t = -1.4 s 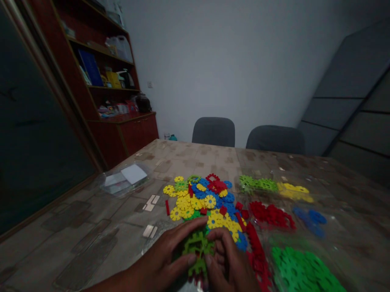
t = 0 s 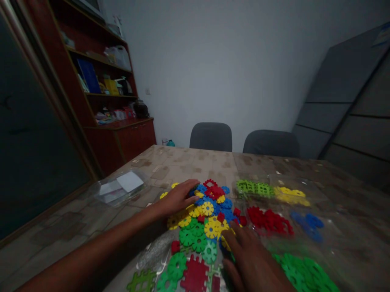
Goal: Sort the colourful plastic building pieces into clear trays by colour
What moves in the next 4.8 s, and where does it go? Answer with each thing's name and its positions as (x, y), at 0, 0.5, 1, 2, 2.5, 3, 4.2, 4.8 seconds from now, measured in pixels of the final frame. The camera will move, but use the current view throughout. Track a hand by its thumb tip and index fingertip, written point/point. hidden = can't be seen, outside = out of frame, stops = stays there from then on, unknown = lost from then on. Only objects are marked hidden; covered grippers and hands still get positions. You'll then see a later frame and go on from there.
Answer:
blue flower-shaped disc: hidden hidden hidden hidden (215, 249) (236, 224) hidden hidden
left hand: (197, 199)/(201, 185) (201, 232)/(207, 224) unknown
right hand: (229, 266)/(217, 236) (221, 264)/(204, 236) (229, 215)/(219, 198) (216, 262)/(208, 257) (220, 255)/(214, 254) (242, 223)/(237, 225) outside/(199, 256) (214, 291)/(206, 273)

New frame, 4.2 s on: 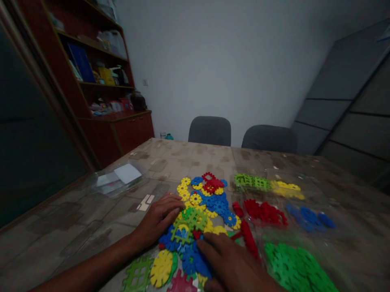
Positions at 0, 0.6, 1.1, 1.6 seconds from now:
blue flower-shaped disc: (194, 260) (193, 260) (185, 269) (184, 266)
right hand: (212, 282)/(196, 245) (210, 276)/(202, 260) outside/(190, 268) (183, 286)/(191, 270)

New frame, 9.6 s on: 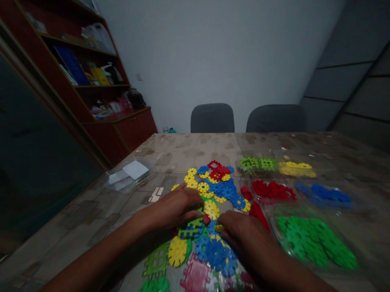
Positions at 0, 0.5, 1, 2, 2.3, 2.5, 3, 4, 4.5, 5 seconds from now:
yellow flower-shaped disc: (220, 228) (251, 193) (310, 153) (299, 167) (299, 167) hidden hidden hidden hidden hidden
blue flower-shaped disc: (214, 252) (214, 252) (214, 252) (214, 252) (218, 243) (221, 235) (253, 215) (337, 178) (322, 192) hidden
lime green square lattice piece: (191, 229) (191, 229) (191, 229) (192, 225) (198, 213) (198, 214) (196, 215) (197, 217) (196, 217) (200, 210)
left hand: (203, 217)/(205, 212) (208, 218)/(211, 220) (208, 216)/(206, 223) (188, 240)/(205, 213) (195, 232)/(207, 201) (192, 233)/(207, 198) (181, 226)/(199, 206) (183, 228)/(200, 211) (182, 235)/(203, 211) (189, 214)/(195, 214)
right hand: (223, 229)/(222, 241) (255, 193)/(257, 199) (310, 151)/(310, 150) (227, 271)/(211, 243) (228, 250)/(221, 247) (229, 240)/(229, 247) (259, 215)/(259, 225) (337, 175)/(343, 183) (322, 177)/(313, 173) (237, 275)/(218, 255)

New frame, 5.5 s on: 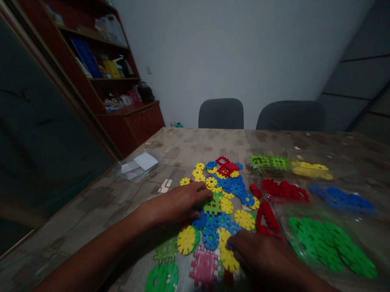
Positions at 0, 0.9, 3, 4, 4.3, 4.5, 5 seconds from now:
blue flower-shaped disc: (232, 246) (245, 242) hidden hidden hidden hidden hidden
lime green square lattice piece: (212, 204) (214, 202) (213, 204) (221, 185) (248, 160) (262, 155) (266, 159)
left hand: (197, 218)/(211, 204) (189, 221)/(201, 209) (208, 217)/(222, 197) (219, 192)/(232, 176) (244, 163)/(263, 151) (253, 151)/(274, 145) (261, 159)/(271, 149)
right hand: (244, 256)/(231, 253) (247, 241)/(248, 249) (304, 190)/(292, 193) (239, 251)/(220, 223) (237, 251)/(223, 232) (236, 253)/(224, 233) (234, 249)/(224, 233)

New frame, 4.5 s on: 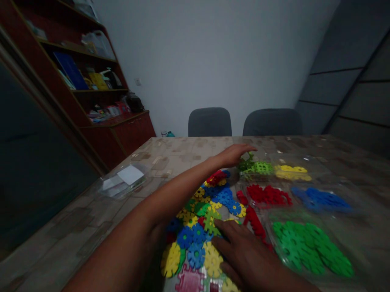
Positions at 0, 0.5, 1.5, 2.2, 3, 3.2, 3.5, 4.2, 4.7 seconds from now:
lime green square lattice piece: (212, 222) (212, 222) (212, 222) (211, 228) (224, 226) (251, 181) (265, 159) (257, 165) (257, 165)
lime green square window piece: (148, 271) (148, 271) (148, 271) (148, 271) (155, 264) (156, 264) (156, 263) (155, 267) (151, 273)
left hand: (238, 158)/(257, 151) (247, 165)/(255, 155) (221, 175)/(226, 174) (162, 284)/(183, 230) (160, 264)/(175, 225) (161, 257)/(175, 226) (160, 257)/(174, 226) (164, 244)/(177, 234) (186, 252)/(205, 223)
right hand: (225, 268)/(213, 247) (222, 265)/(213, 247) (226, 247)/(214, 236) (219, 244)/(210, 231) (243, 221)/(230, 226) unknown

